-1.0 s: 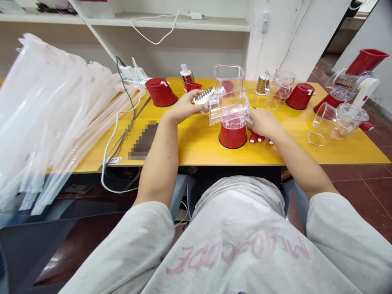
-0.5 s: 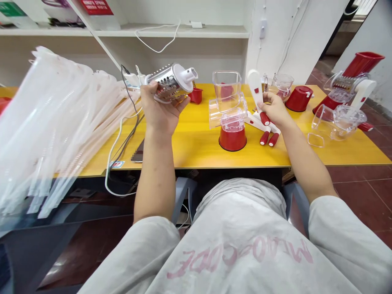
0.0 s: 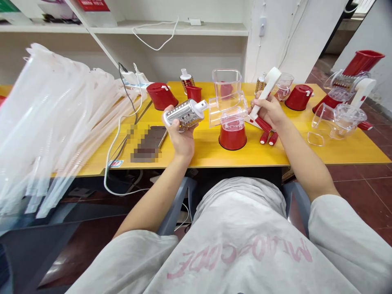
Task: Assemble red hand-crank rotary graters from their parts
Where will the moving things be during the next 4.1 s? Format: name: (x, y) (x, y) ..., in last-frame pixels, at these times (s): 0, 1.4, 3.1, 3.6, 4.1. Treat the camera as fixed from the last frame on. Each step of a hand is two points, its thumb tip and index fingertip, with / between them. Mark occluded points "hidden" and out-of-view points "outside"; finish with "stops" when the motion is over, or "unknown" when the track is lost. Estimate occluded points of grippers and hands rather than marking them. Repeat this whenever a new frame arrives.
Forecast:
perforated steel grater drum: (184, 114) hidden (222, 108) stops
white crank with red grip: (265, 95) (264, 105) stops
right hand: (252, 101)/(258, 97) (244, 114)/(239, 98) (244, 116)/(238, 96) stops

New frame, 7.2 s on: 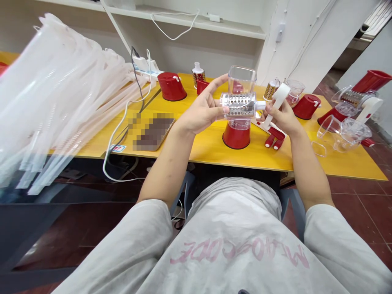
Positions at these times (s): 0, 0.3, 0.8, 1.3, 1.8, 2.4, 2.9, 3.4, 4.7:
perforated steel grater drum: (238, 105) (231, 97) (222, 92) (223, 95) (227, 103) stops
white crank with red grip: (278, 104) (280, 102) (276, 105) (263, 105) (277, 98) (270, 105) (262, 122) (260, 119) (260, 126)
clear plastic grater housing: (241, 97) (232, 91) (221, 84) (223, 88) (230, 95) stops
red grater base: (236, 135) (234, 131) (232, 126) (230, 129) (230, 134) stops
left hand: (229, 110)/(228, 79) (221, 100)/(218, 74) (212, 89)/(207, 72) (212, 90)/(206, 66) (216, 100)/(216, 75) (217, 101)/(216, 75) (216, 101)/(217, 77) (217, 102)/(218, 79) (218, 106)/(222, 83)

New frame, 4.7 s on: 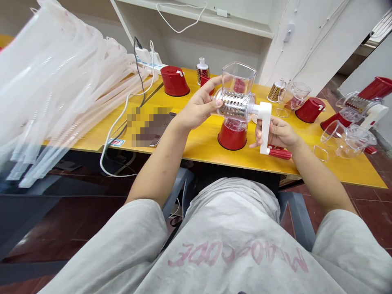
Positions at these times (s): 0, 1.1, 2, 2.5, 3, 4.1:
perforated steel grater drum: (233, 104) (234, 108) (235, 108) (233, 109) (221, 105) (221, 106)
white crank with red grip: (265, 128) (260, 128) (260, 126) (271, 91) (251, 111) (251, 122)
clear plastic grater housing: (236, 95) (237, 98) (237, 98) (234, 100) (223, 96) (223, 97)
red grater base: (233, 135) (233, 138) (234, 139) (233, 140) (225, 137) (224, 138)
left hand: (224, 105)/(229, 81) (223, 115)/(229, 88) (227, 122)/(222, 95) (230, 127)/(228, 100) (218, 130)/(217, 98) (217, 127)/(218, 96)
right hand: (268, 125)/(259, 125) (267, 132)/(250, 132) (271, 152)/(267, 137) (304, 84)/(291, 68) (256, 123)/(257, 119) unknown

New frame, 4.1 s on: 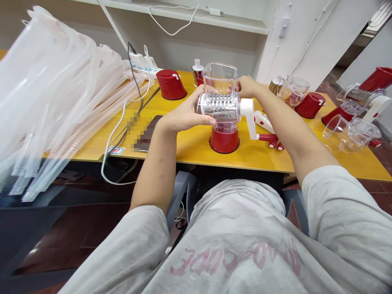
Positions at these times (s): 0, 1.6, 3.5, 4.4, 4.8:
perforated steel grater drum: (220, 107) (229, 107) stops
white crank with red grip: (251, 121) (258, 119) stops
clear plastic grater housing: (221, 97) (231, 97) (233, 96) (234, 99) (234, 101)
red food pusher: hidden (242, 45) (291, 1) (234, 57) (233, 76)
left hand: (216, 128)/(216, 96) (227, 127)/(224, 98) (227, 127)/(228, 92) stops

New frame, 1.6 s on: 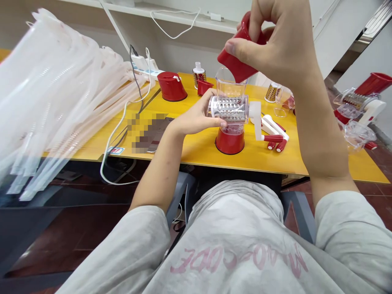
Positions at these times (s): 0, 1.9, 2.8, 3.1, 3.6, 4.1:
clear plastic grater housing: (232, 100) (233, 99) (234, 102) (234, 104) (233, 107) (233, 109)
red food pusher: (243, 52) (288, 13) (235, 63) (234, 80) (232, 88) (233, 84)
left hand: (227, 129)/(224, 101) (227, 129)/(228, 95) (227, 129)/(227, 97) (228, 128)/(227, 97) (229, 128)/(228, 96) (225, 126)/(223, 88)
right hand: (230, 43)/(259, 43) outside/(226, 18) (226, 63)/(215, 37) (222, 81)/(213, 65) (224, 89)/(213, 75) (227, 112)/(230, 38)

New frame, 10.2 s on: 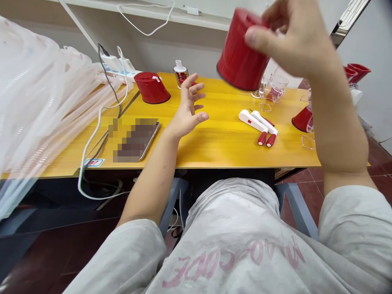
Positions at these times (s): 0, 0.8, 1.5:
red grater base: (245, 51) (225, 135) (224, 134)
left hand: (207, 119)/(201, 77) (226, 146)/(226, 111) (230, 140)/(223, 114)
right hand: (248, 61)/(244, 12) (226, 128)/(228, 117) (230, 123)/(227, 119)

